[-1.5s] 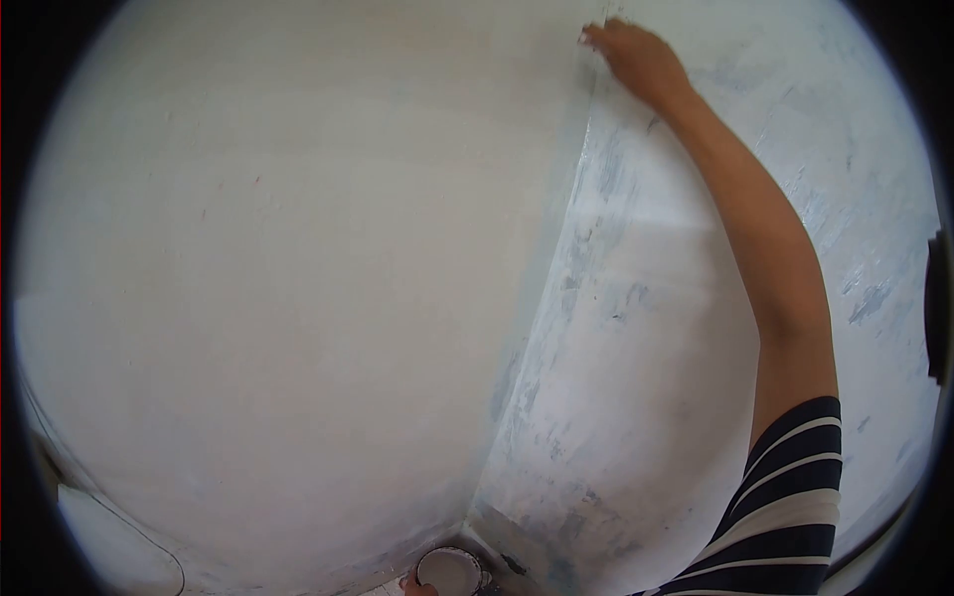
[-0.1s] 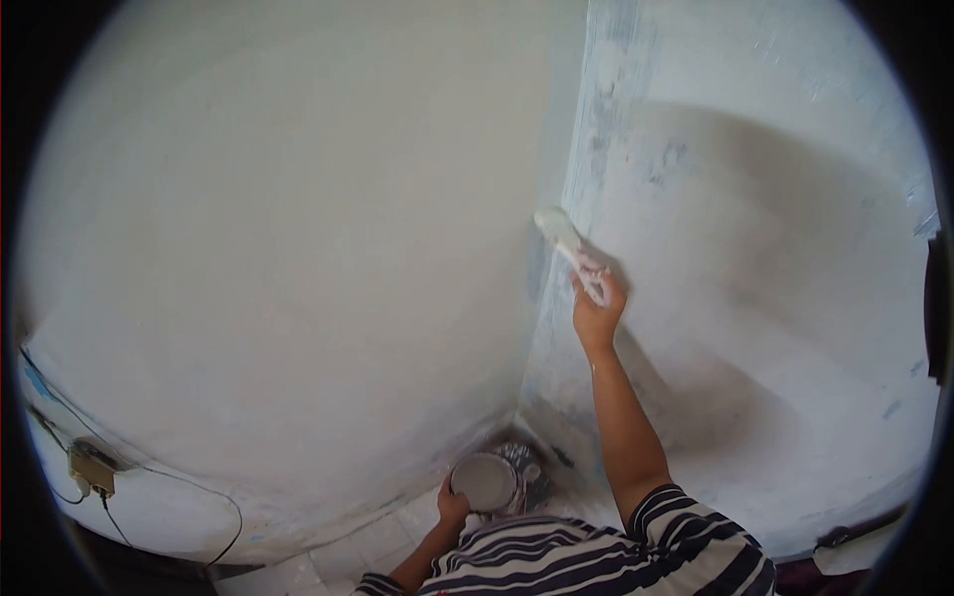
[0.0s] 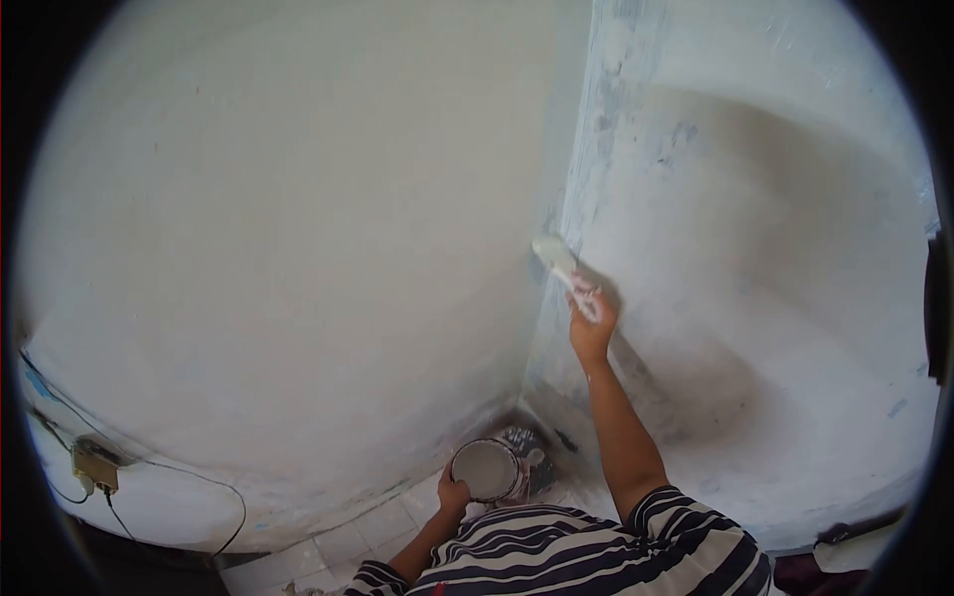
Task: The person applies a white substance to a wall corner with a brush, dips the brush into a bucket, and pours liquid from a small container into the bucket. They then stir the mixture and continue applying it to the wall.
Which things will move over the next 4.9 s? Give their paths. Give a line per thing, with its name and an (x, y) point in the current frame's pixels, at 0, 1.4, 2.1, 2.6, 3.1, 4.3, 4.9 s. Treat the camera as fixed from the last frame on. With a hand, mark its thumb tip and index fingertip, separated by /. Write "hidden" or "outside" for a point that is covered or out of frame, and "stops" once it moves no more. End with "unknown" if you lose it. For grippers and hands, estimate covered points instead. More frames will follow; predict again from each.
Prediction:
white paint brush: (563, 268) (558, 305) (556, 313) (573, 263) (542, 386) (452, 474) (452, 476)
dark patterned paint bucket: (484, 471) (472, 464) (483, 462) (485, 461) (472, 456) (450, 452) (446, 453)
left hand: (460, 483)/(454, 459) (451, 479)/(444, 455) (465, 481)/(452, 459) (465, 478)/(453, 455) (447, 469)/(442, 445) (418, 468)/(420, 436) (412, 465)/(413, 435)
right hand: (570, 295)/(575, 294) (566, 323)/(570, 318) (564, 332)/(569, 328) (578, 290)/(584, 287) (563, 394)/(570, 391) (456, 489)/(446, 476) (459, 494)/(457, 481)

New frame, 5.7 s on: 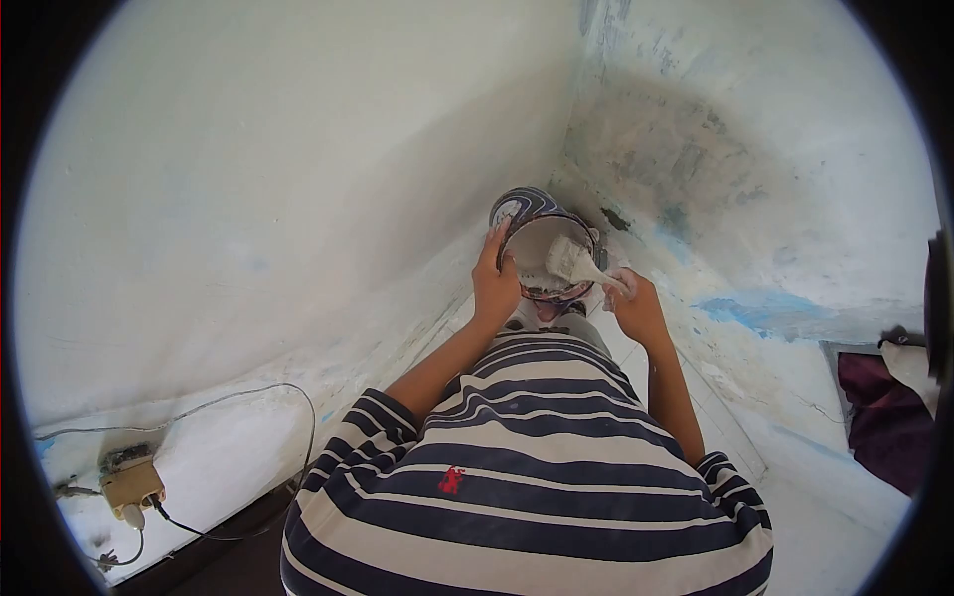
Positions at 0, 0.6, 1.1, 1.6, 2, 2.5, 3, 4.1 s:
white paint brush: (578, 265) (556, 263) (566, 260) (582, 259) (625, 221) (651, 185) (659, 114) hidden
dark patterned paint bucket: (546, 247) (535, 241) (544, 241) (563, 238) (573, 217) (588, 227) (566, 237) (546, 227)
left hand: (506, 254)/(506, 221) (500, 250)/(498, 216) (505, 253)/(510, 215) (524, 253)/(528, 213) (541, 232)/(529, 202) (563, 241)/(546, 223) (542, 253)/(527, 239) (521, 248)/(505, 231)
right hand: (608, 288)/(608, 276) (578, 288)/(580, 274) (581, 280)/(583, 266) (597, 279)/(598, 265) (660, 239)/(654, 235) (684, 206)/(677, 204) (697, 140)/(681, 139) unknown

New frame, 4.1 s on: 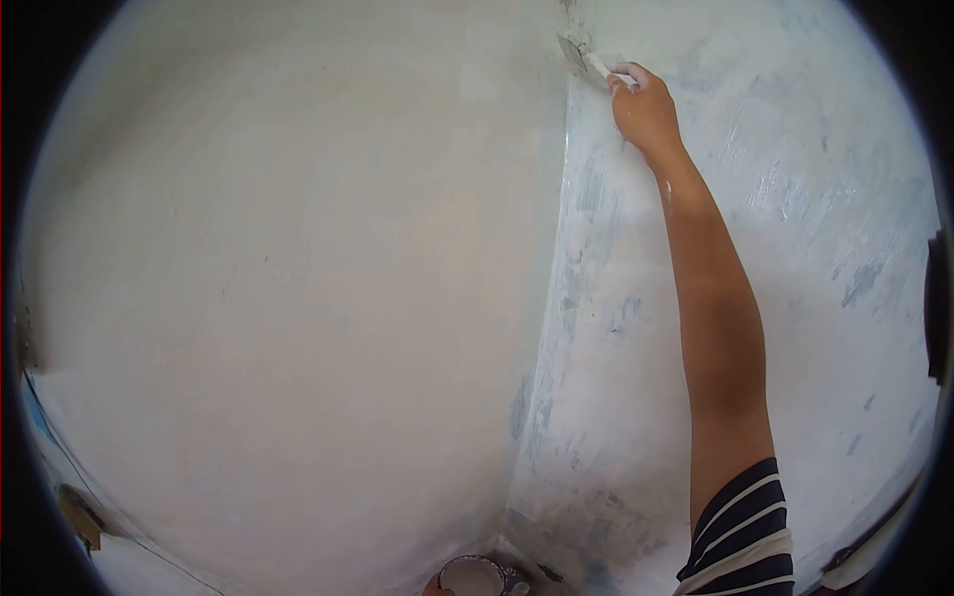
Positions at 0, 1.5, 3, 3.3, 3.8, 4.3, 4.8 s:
white paint brush: (589, 63) (553, 292) (524, 439) (511, 522) (523, 466) (508, 511) (546, 354)
dark patterned paint bucket: (471, 578) (470, 583) outside outside outside outside outside
left hand: (445, 590)/(435, 575) (444, 591)/(441, 573) outside/(424, 591) outside outside outside outside
right hand: (610, 80)/(610, 75) (570, 329)/(568, 309) (530, 464)/(531, 449) (519, 528)/(520, 520) (533, 487)/(533, 475) (514, 521)/(516, 509) (570, 372)/(574, 361)

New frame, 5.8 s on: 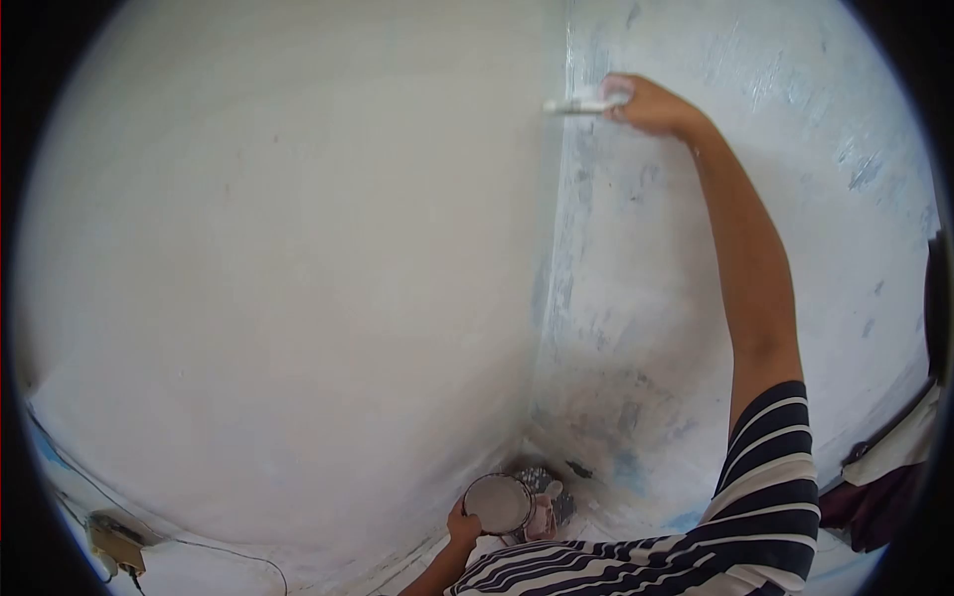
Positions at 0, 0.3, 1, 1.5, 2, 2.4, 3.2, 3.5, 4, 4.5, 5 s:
white paint brush: (580, 106) outside outside outside (564, 1) (560, 265) (550, 320) (547, 408) (558, 476) (597, 478) (611, 466)
dark patterned paint bucket: (496, 504) (499, 495) (516, 479) (516, 483) (513, 491) (510, 494) (481, 523) (480, 520) (511, 494) (565, 483) (586, 472)
left hand: (471, 516)/(467, 494) (474, 506)/(470, 485) (489, 496)/(481, 476) (487, 495)/(480, 476) (489, 500)/(484, 479) (486, 502)/(483, 481) (452, 535)/(448, 511) (457, 535)/(450, 512) (486, 512)/(474, 485) (540, 504)/(529, 476) (562, 496)/(551, 466)
right hand: (608, 111)/(606, 99) outside outside (594, 2)/outside (580, 21)/(581, 2) (571, 290)/(568, 270) (558, 342)/(560, 326) (555, 422)/(560, 408) (582, 488)/(580, 470) (602, 477)/(606, 467) (613, 469)/(619, 456)

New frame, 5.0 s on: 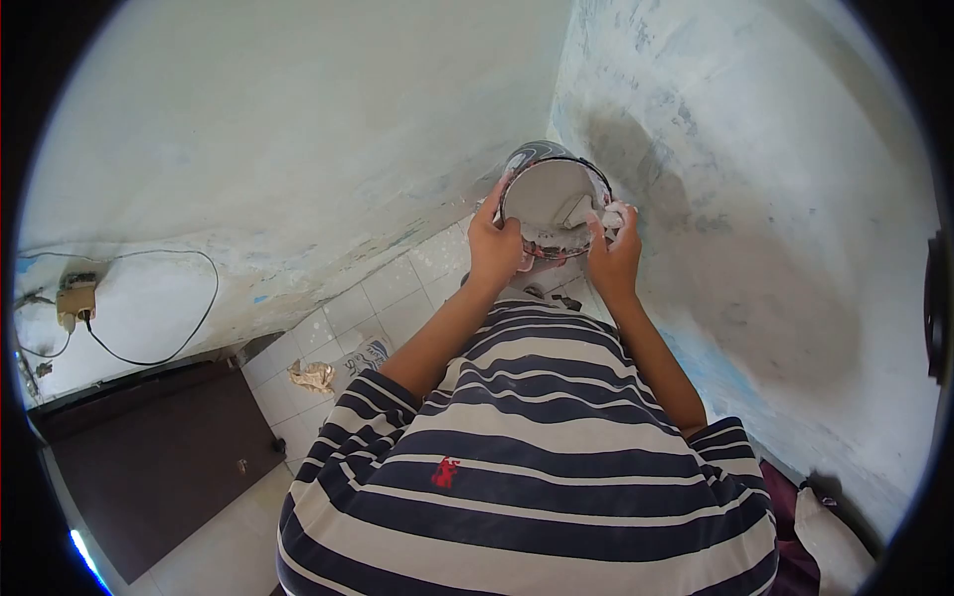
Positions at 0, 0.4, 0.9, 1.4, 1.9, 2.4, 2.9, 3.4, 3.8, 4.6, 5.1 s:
white paint brush: (592, 215) (580, 208) (606, 210) (595, 220) (584, 226) (582, 225) (567, 217) (502, 196) (418, 238) (347, 261) (335, 256)
dark patterned paint bucket: (553, 203) (551, 194) (581, 196) (560, 222) (544, 216) (549, 212) (543, 214) (517, 219) (471, 228) (422, 246) (408, 251)
left hand: (508, 220)/(508, 174) (509, 215)/(503, 167) (504, 199)/(489, 168) (472, 188)/(521, 184) (466, 196)/(519, 181) (465, 200)/(517, 181) (452, 211)/(505, 186) (422, 215)/(477, 191) (377, 225)/(432, 203) (340, 242)/(384, 223) (333, 247)/(373, 229)
right hand: (591, 219)/(609, 207) (580, 218)/(603, 197) (615, 221)/(628, 185) (608, 232)/(623, 179) (583, 238)/(599, 204) (595, 239)/(613, 214) (572, 236)/(585, 210) (505, 211)/(499, 192) (422, 260)/(414, 243) (349, 272)/(345, 259) (334, 263)/(338, 252)

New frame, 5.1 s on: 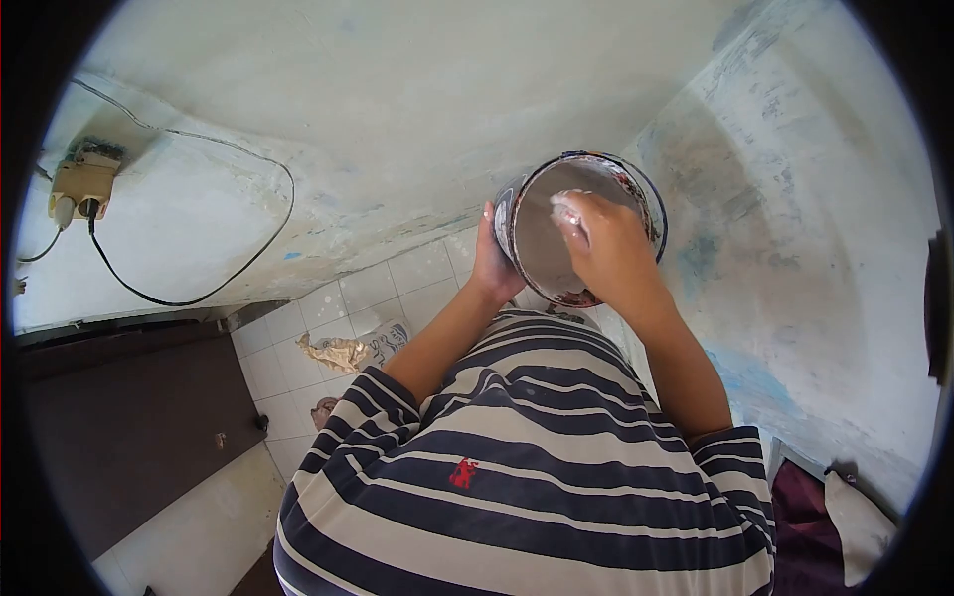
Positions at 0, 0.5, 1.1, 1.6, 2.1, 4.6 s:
white paint brush: (563, 209) (558, 206) (554, 211) (565, 206) (574, 200) (604, 185)
dark patterned paint bucket: (577, 228) (570, 230) (580, 231) (569, 235) (572, 230) (595, 212)
left hand: (486, 203)/(536, 196) (480, 204)/(533, 198) (488, 204)/(541, 199) (485, 209)/(535, 202) (493, 206)/(544, 204) (557, 203)/(588, 197)
right hand: (563, 215)/(564, 205) (558, 215)/(558, 199) (554, 225)/(552, 211) (561, 220)/(565, 203) (583, 205)/(587, 175) (706, 192)/(715, 152)

